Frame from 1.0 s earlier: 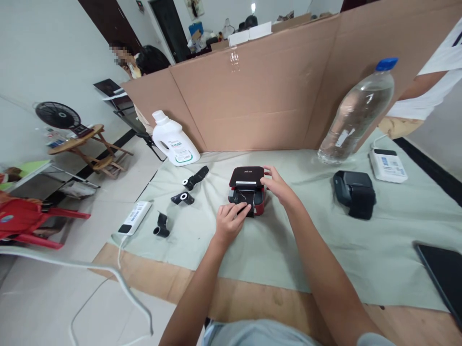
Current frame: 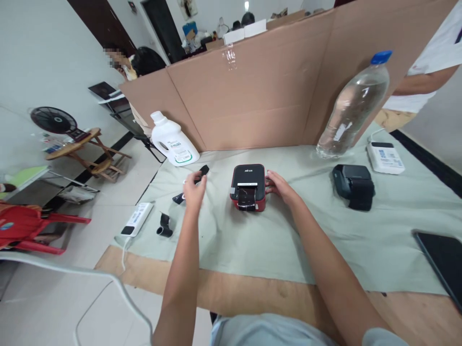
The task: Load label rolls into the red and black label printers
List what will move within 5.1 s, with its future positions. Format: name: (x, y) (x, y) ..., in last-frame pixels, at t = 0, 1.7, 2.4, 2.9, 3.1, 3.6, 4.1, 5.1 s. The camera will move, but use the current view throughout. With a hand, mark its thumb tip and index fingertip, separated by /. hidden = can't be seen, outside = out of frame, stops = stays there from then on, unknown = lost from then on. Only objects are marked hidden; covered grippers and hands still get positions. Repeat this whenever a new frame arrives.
red and black label printer: (248, 186) (249, 187) (182, 169) stops
small black label printer: (353, 185) (353, 185) (353, 185) (353, 185) (353, 185) (318, 185) (253, 195) (252, 197)
black label roll with crinkled tail: (199, 177) (192, 210) stops
left hand: (205, 176)/(202, 173) (238, 187)/(240, 178) (171, 168)/(173, 162) (157, 169)/(150, 162) (159, 197)/(156, 184) (227, 255)/(236, 239) (225, 258)/(235, 241) (240, 200)/(244, 188)
right hand: (266, 174)/(265, 172) (258, 203)/(259, 184) (183, 179)/(187, 167) (198, 181)/(198, 169) (281, 176)/(286, 160) (304, 180)/(324, 168) (240, 194)/(257, 177) (260, 186)/(259, 178)

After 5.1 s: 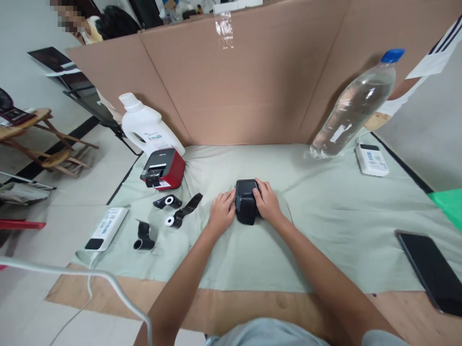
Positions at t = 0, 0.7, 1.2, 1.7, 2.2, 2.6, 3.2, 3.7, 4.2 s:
left hand: (233, 203)/(238, 189) (231, 204)/(239, 190) (229, 205)/(238, 190) (230, 204)/(239, 189) (232, 202)/(239, 189) (230, 200)/(229, 183) (227, 206)/(234, 189) stops
right hand: (256, 188)/(254, 179) (257, 188)/(253, 178) (256, 187)/(254, 178) (256, 187)/(254, 179) (258, 186)/(259, 175) (258, 186)/(258, 176) (260, 185)/(262, 174) (260, 189)/(255, 176) (258, 177)/(258, 183)

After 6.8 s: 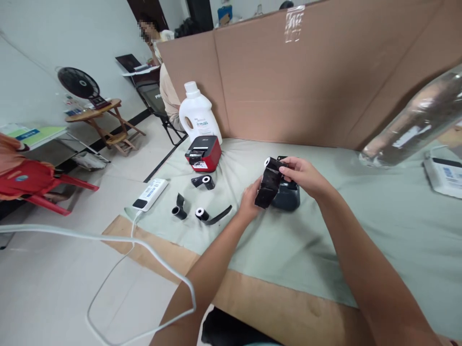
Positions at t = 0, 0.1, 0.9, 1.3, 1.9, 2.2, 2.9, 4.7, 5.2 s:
red and black label printer: (204, 154) (204, 154) (204, 154) (204, 154) (204, 154) (204, 154) (204, 154) (203, 152) (249, 150)
small black label printer: (287, 190) (287, 190) (287, 190) (286, 188) (285, 194) (285, 194) (372, 174) (410, 194) (410, 194)
black label roll with crinkled tail: (271, 174) (275, 176) (288, 191) (286, 194) (286, 203) (287, 202) hidden hidden hidden
right hand: (277, 168)/(277, 167) (282, 170)/(281, 169) (290, 178)/(288, 173) (292, 166)/(289, 166) (289, 182)/(285, 176) (288, 184)/(287, 176) (361, 180)/(376, 161) (201, 170)/(216, 146) (245, 171)/(264, 133)

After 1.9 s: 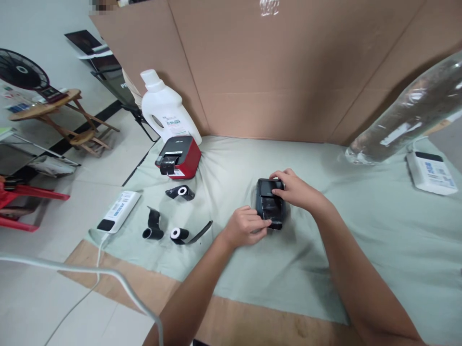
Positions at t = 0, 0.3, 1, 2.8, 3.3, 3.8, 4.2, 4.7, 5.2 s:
red and black label printer: (179, 158) (179, 158) (179, 158) (178, 156) (225, 160) (270, 195) stops
small black label printer: (270, 202) (270, 201) (359, 177) (394, 193) stops
black label roll: hidden hidden hidden hidden (223, 172) (268, 210) stops
left hand: (266, 225)/(270, 226) (268, 225)/(271, 225) (272, 230)/(280, 221) (167, 156)/(170, 155) (208, 160)/(207, 144) (253, 202)/(248, 180) (249, 200)/(251, 186) (254, 205)/(239, 205) (255, 204)/(239, 202)
right hand: (274, 190)/(270, 181) (273, 190)/(272, 180) (348, 185)/(364, 163) (176, 178)/(192, 149) (220, 187)/(240, 140) unknown

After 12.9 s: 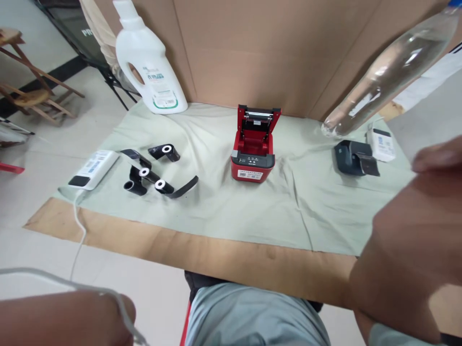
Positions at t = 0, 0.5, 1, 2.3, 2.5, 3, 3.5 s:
red and black label printer: (254, 147) (254, 147) (256, 149) (264, 164) stops
black label roll with curved tail: (165, 187) (165, 187) (165, 187) (165, 186) (173, 184) (230, 167) (263, 166)

